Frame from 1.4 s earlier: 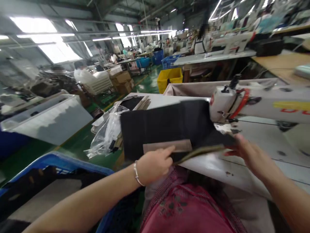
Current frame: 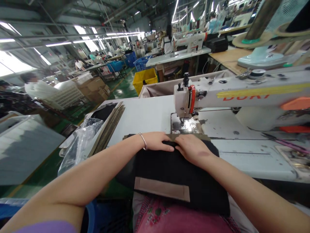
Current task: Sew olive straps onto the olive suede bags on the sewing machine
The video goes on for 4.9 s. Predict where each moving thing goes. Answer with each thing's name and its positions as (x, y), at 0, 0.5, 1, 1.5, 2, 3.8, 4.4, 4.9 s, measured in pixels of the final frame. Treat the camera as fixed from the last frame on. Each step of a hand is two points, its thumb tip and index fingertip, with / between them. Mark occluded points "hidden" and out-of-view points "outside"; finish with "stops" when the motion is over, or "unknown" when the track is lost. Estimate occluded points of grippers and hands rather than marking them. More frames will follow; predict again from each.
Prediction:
olive suede bag panel with black lining: (174, 170) (171, 165) (196, 168) (196, 170) (188, 165) (200, 154) (200, 154) (216, 153)
olive strap: hidden hidden hidden hidden hidden hidden (109, 128) (160, 165)
left hand: (171, 151)/(172, 145) (174, 157)/(177, 139) (202, 151)/(204, 141) (201, 138)/(198, 133) (193, 143)/(192, 133) (104, 132)/(101, 131) (111, 121)/(110, 126) (165, 159)/(162, 160)
right hand: (176, 150)/(173, 146) (216, 181)/(215, 176) (236, 166)/(234, 151) (242, 198)/(239, 196) (200, 146)/(197, 132) unknown

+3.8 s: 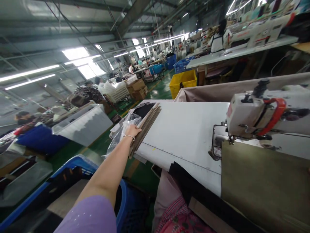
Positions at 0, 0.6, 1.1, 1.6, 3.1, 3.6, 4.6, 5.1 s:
olive suede bag panel with black lining: (259, 191) (259, 191) (299, 209) (309, 218) (305, 207) (309, 213) outside outside
olive strap: hidden (147, 127) (198, 186) (221, 209) (228, 183) (229, 184) (230, 182) (230, 191)
left hand: (142, 128)/(139, 127) (151, 120)/(148, 125) (205, 181)/(201, 181) (216, 181)/(238, 184) (225, 163)/(236, 159) (226, 162)/(238, 159) (223, 195)/(228, 183) unknown

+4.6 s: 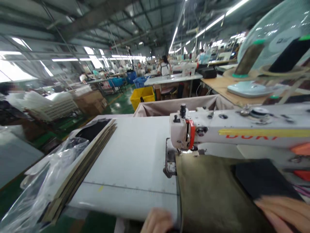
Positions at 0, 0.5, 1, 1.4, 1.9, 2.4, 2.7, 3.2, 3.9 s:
olive suede bag panel with black lining: (228, 194) (233, 206) (239, 218) (248, 232) outside outside outside (242, 231) (227, 210)
olive strap: (181, 201) (180, 217) outside outside outside (176, 181) (177, 178) outside (198, 222)

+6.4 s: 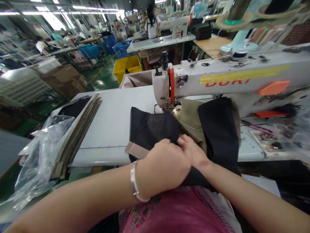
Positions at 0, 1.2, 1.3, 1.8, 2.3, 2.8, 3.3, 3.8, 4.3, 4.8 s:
olive suede bag panel with black lining: (186, 136) (188, 138) (187, 138) (187, 137) (187, 136) (184, 130) (182, 127) (179, 123) stops
olive strap: hidden (166, 134) (166, 134) (168, 133) (169, 134) (167, 128) (167, 124) (167, 126) (166, 126) (167, 121)
left hand: (189, 158)/(188, 152) (167, 139)/(162, 147) (168, 138)/(163, 147) (170, 140)/(164, 146) (168, 150)/(172, 148) (167, 137)/(170, 137) (167, 129)/(168, 128) (171, 155)/(172, 154) (163, 133)/(164, 132) (164, 124)/(167, 124)
right hand: (170, 153)/(167, 147) (182, 153)/(174, 151) (182, 153)/(174, 151) (181, 154)/(174, 151) (180, 154)/(176, 154) (177, 143)/(172, 142) (176, 131)/(171, 132) (175, 129)/(172, 130) (175, 128)/(170, 128) (172, 122)/(169, 123)

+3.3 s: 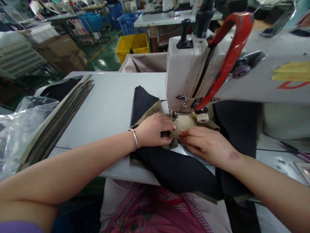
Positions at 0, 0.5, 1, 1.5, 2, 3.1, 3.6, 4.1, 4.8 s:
olive suede bag panel with black lining: (196, 139) (192, 134) (192, 134) (191, 135) (192, 135) (193, 134) (191, 131) (191, 131) (193, 134)
olive strap: (173, 131) (173, 133) (172, 133) (173, 124) (174, 123) (175, 123) (171, 124) (174, 121) (174, 134)
left hand: (173, 138)/(175, 136) (177, 191)/(178, 184) (167, 148)/(168, 144) (170, 130)/(174, 129) (172, 129)/(175, 129) (176, 131)/(172, 132) (175, 129)/(168, 132) (177, 125)/(166, 131) (172, 141)/(178, 137)
right hand: (185, 144)/(179, 143) (184, 139)/(179, 139) (185, 139)/(178, 138) (181, 130)/(177, 128) (183, 129)/(178, 126) (177, 132)/(178, 131) (184, 139)/(176, 139) (185, 140)/(175, 140) (186, 136)/(178, 135)

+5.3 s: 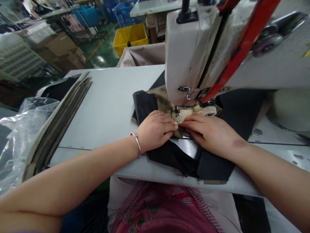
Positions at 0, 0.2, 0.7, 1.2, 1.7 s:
olive strap: (177, 126) (176, 123) (176, 122) (176, 122) (177, 117)
left hand: (175, 130)/(179, 130) (174, 126)/(179, 125) (174, 124)/(178, 123) (173, 124)/(178, 123) (174, 123)/(176, 121)
right hand: (189, 130)/(180, 126) (190, 126)/(180, 122) (190, 125)/(180, 120) (189, 126)/(180, 121) (180, 127)/(180, 118)

